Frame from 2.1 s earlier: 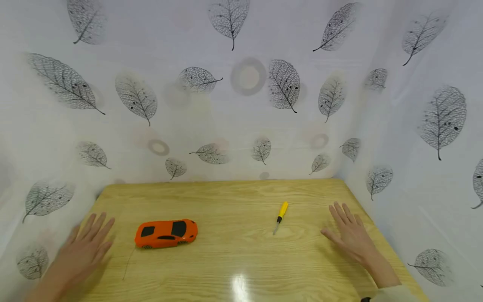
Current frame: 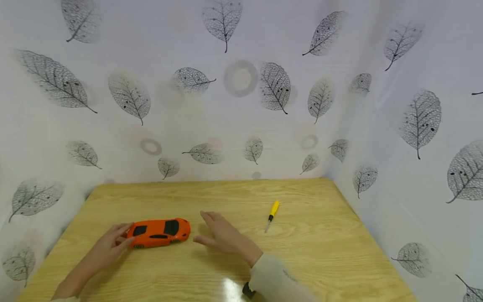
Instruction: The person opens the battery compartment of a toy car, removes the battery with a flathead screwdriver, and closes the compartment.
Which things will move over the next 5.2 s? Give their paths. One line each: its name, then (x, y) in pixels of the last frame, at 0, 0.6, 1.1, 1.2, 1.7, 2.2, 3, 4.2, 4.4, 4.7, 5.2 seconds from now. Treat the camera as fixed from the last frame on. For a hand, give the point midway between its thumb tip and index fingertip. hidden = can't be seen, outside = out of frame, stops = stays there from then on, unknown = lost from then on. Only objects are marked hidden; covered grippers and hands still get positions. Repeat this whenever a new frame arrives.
orange toy car: (158, 232) (163, 231) (170, 230) (172, 230) (184, 229) (198, 228) (215, 226) (230, 225) (230, 224) (230, 225) (231, 229)
left hand: (133, 232) (139, 232) (147, 232) (148, 232) (161, 231) (176, 229) (195, 226) (210, 224) stops
right hand: (197, 225) (190, 228) (192, 228) (193, 228) (205, 227) (218, 226) (235, 225) (250, 224) (250, 224) (250, 225) (251, 229)

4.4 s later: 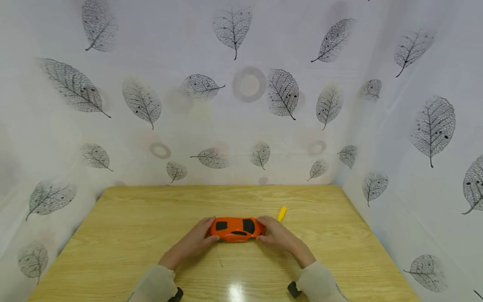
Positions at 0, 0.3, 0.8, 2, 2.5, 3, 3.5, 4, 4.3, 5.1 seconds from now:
orange toy car: (236, 229) (236, 230) (237, 233) (238, 243) (239, 249) (239, 254) stops
left hand: (216, 228) (216, 228) (217, 231) (218, 243) (217, 249) (217, 254) (218, 261) (218, 261) (218, 261) (217, 255)
right hand: (256, 230) (257, 231) (257, 235) (258, 246) (258, 252) (258, 258) (261, 262) (261, 262) (259, 260) (260, 256)

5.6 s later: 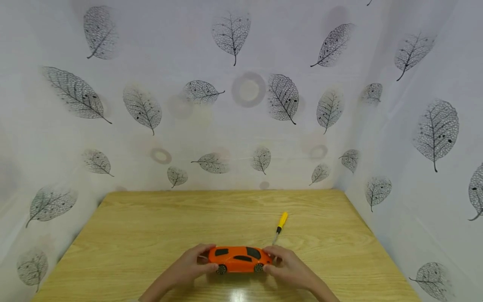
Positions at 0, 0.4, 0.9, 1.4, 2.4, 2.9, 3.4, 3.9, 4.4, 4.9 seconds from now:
orange toy car: (239, 259) (238, 255) (239, 251) (239, 246) stops
left hand: (216, 257) (215, 251) (216, 247) (216, 242) (215, 240) (216, 236) (217, 231) stops
right hand: (262, 260) (261, 255) (262, 251) (263, 245) (264, 243) (263, 244) (263, 237) stops

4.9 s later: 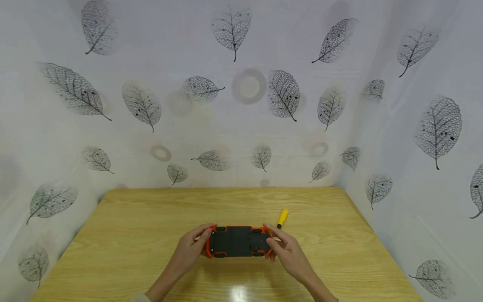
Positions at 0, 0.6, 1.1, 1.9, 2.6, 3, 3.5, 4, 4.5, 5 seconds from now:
left hand: (214, 227) (213, 227) (219, 238) (220, 243) stops
right hand: (264, 232) (263, 238) (261, 240) (260, 241) (261, 242) (262, 238) (260, 230) (257, 232) (253, 237) (251, 242)

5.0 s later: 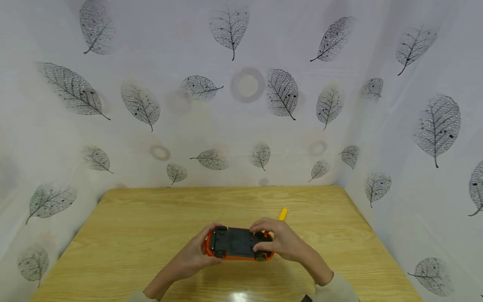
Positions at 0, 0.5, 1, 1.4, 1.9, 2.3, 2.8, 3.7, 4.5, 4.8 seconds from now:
black battery cover: (240, 242) (239, 239) (239, 238) (239, 237) (240, 237) (240, 238) (239, 236) (256, 220) (296, 203) (306, 200)
right hand: (250, 241) (249, 239) (249, 235) (248, 233) (246, 236) (246, 237) (245, 236) (261, 221) (302, 206) (312, 204)

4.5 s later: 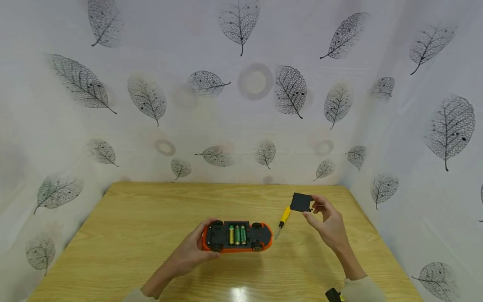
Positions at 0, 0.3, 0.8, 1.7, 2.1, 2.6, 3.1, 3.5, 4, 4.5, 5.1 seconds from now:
black battery cover: (301, 202) (312, 200) (319, 201) (311, 208) stops
right hand: (307, 206) (317, 204) (324, 204) (315, 208) (316, 211) (315, 214) (313, 218) (313, 220) (316, 211) (299, 213) (289, 221)

